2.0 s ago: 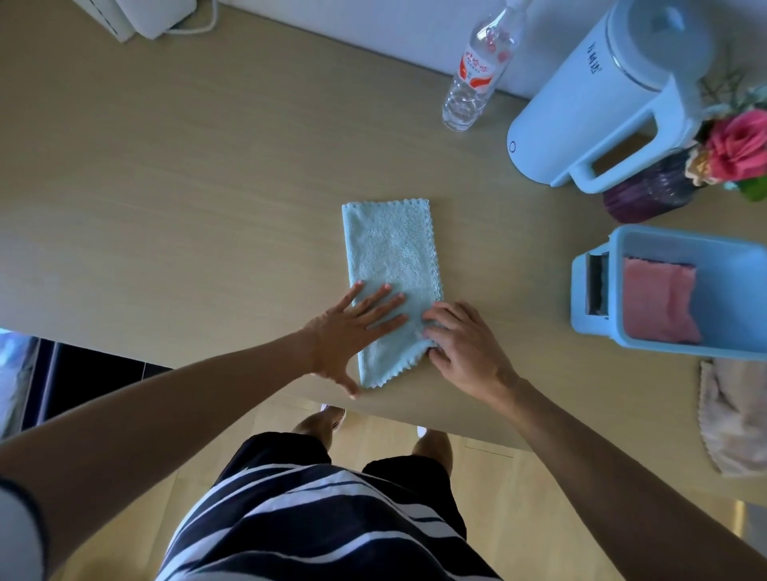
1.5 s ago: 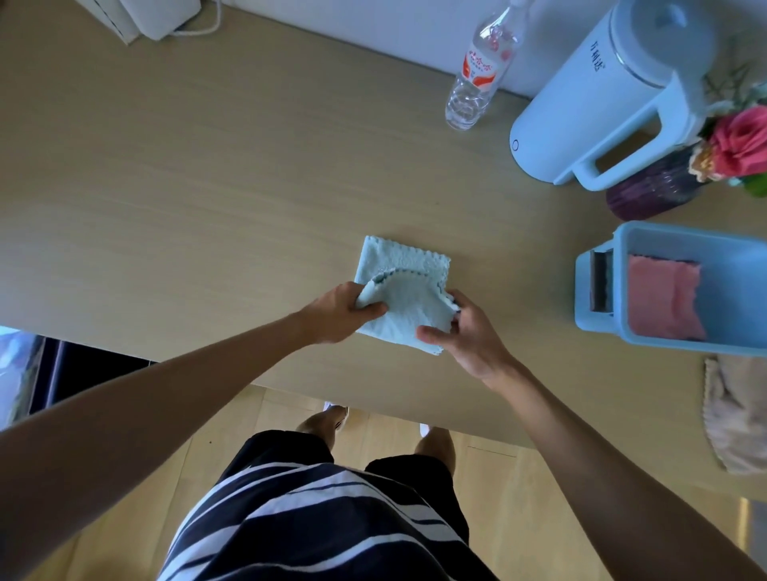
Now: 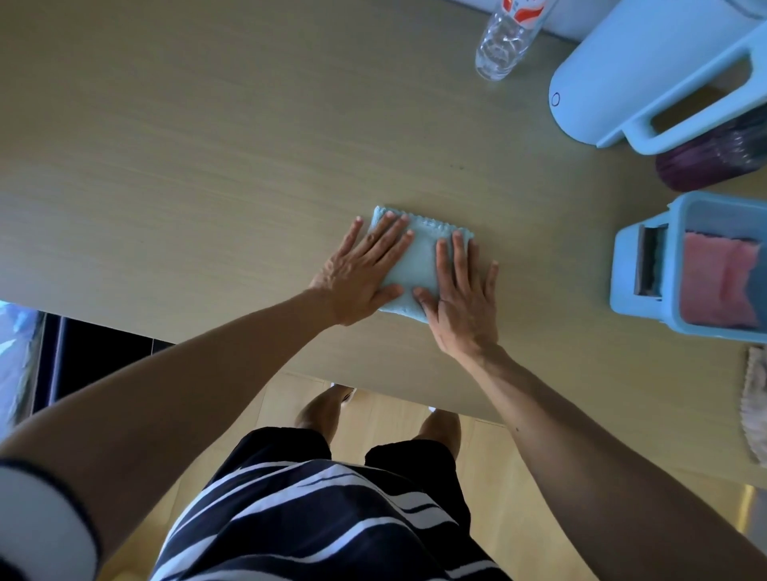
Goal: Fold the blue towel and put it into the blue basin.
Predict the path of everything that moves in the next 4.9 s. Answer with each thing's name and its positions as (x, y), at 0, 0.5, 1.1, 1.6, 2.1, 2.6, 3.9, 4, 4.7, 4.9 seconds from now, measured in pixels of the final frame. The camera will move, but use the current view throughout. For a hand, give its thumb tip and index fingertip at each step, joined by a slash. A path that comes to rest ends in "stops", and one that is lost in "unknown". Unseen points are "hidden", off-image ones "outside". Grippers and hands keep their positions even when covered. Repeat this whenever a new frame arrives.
light blue towel: (416, 264) (419, 271) (420, 271) (657, 229) outside outside (705, 280) (709, 281) (739, 278) (739, 278)
beige towel: (756, 404) (756, 404) (756, 404) (756, 404) (756, 404) (756, 404) (756, 404) (756, 404) outside outside
left hand: (404, 285)/(404, 231) (419, 260)/(424, 208) (419, 253)/(415, 237) (680, 221)/(645, 178) outside (753, 303)/(747, 234) (684, 317)/(707, 244) (693, 318)/(707, 247) outside outside
right hand: (418, 287)/(447, 243) (442, 291)/(487, 256) (504, 293)/(566, 262) (708, 244)/(698, 185) outside outside (731, 298)/(719, 247) (737, 295)/(727, 250) (758, 393)/outside outside

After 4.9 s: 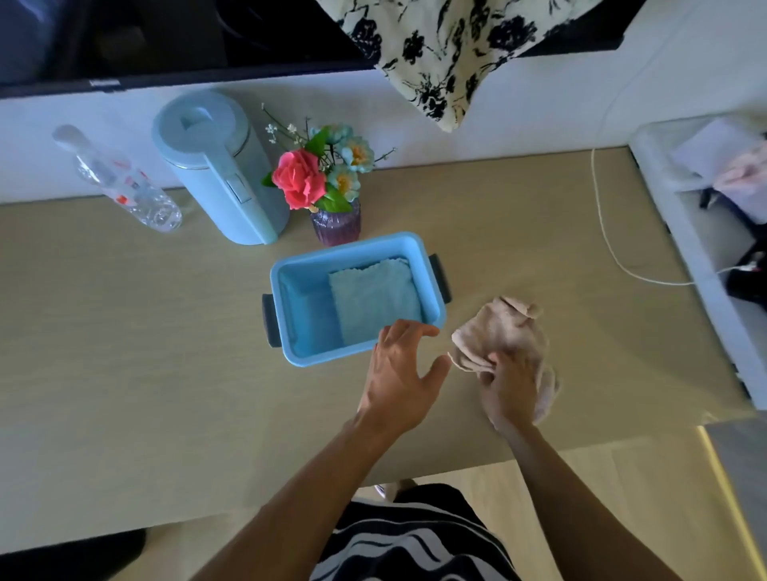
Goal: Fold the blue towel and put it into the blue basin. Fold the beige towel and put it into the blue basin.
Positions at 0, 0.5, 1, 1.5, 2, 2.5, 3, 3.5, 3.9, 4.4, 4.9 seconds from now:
beige towel: (506, 353) (469, 345) (59, 348) outside outside outside outside (103, 427) (117, 409) (136, 398) (153, 395)
left hand: (446, 356)/(435, 335) (456, 332)/(451, 239) (40, 243)/(18, 234) outside outside outside outside (15, 474)/outside (42, 396)/(41, 408) (60, 385)/(49, 360) (129, 428)/(108, 382)
right hand: (484, 372)/(488, 363) (490, 295)/(498, 320) (25, 334)/(70, 213) outside outside (4, 262)/(4, 278) (61, 286)/(45, 276) (202, 444)/(199, 440) (207, 368)/(200, 372) (221, 352)/(226, 325) (206, 412)/(205, 370)

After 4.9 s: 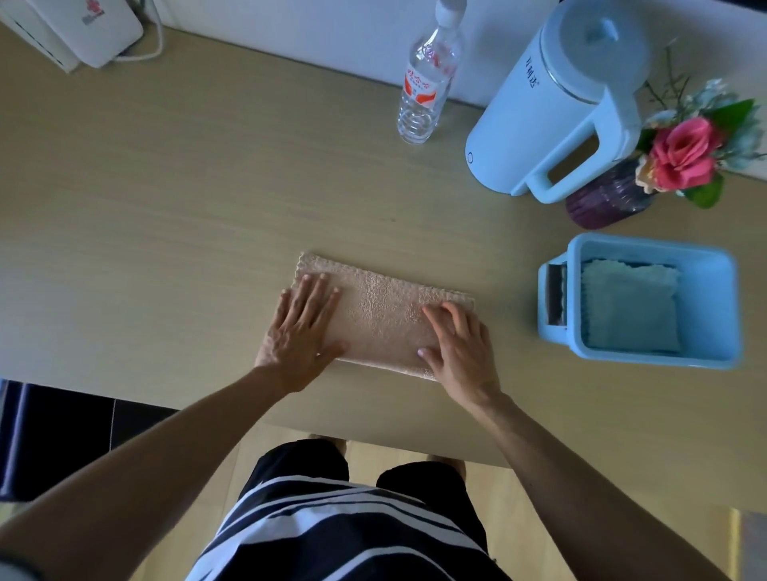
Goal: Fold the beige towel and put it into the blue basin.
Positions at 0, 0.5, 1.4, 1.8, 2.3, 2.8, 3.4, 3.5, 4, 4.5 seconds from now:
beige towel: (380, 319) (373, 305) (390, 315) (387, 320) (391, 313) (391, 314) (391, 311) (394, 313) (391, 324) (544, 275)
left hand: (346, 341)/(332, 288) (363, 348)/(383, 326) (364, 369)/(368, 348) (357, 318)/(329, 333) (353, 304)/(348, 291) (365, 318)/(377, 282) (379, 324)/(373, 274) (382, 312)/(376, 267) (391, 307)/(383, 296) (559, 287)/(538, 250)
right hand: (422, 353)/(430, 311) (436, 364)/(430, 336) (409, 359)/(415, 375) (416, 336)/(422, 330) (424, 304)/(432, 312) (414, 308)/(430, 276) (392, 333)/(424, 295) (399, 337)/(431, 302) (435, 347)/(469, 314) (574, 303)/(592, 271)

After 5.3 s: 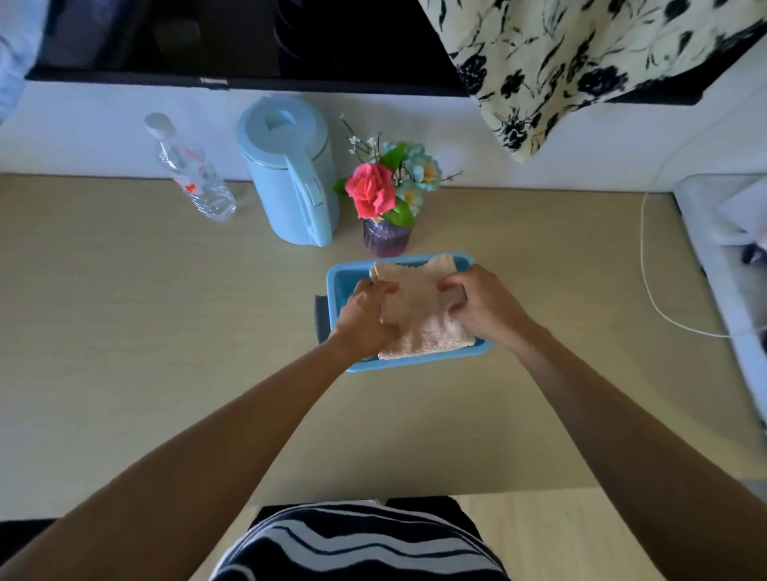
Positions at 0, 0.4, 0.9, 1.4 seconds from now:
left hand: (400, 331)/(396, 289) (406, 339)/(401, 292) (424, 341)/(423, 286) (409, 345)/(421, 285)
right hand: (457, 308)/(438, 292) (462, 307)/(445, 278) (454, 314)/(439, 287) (444, 312)/(435, 290)

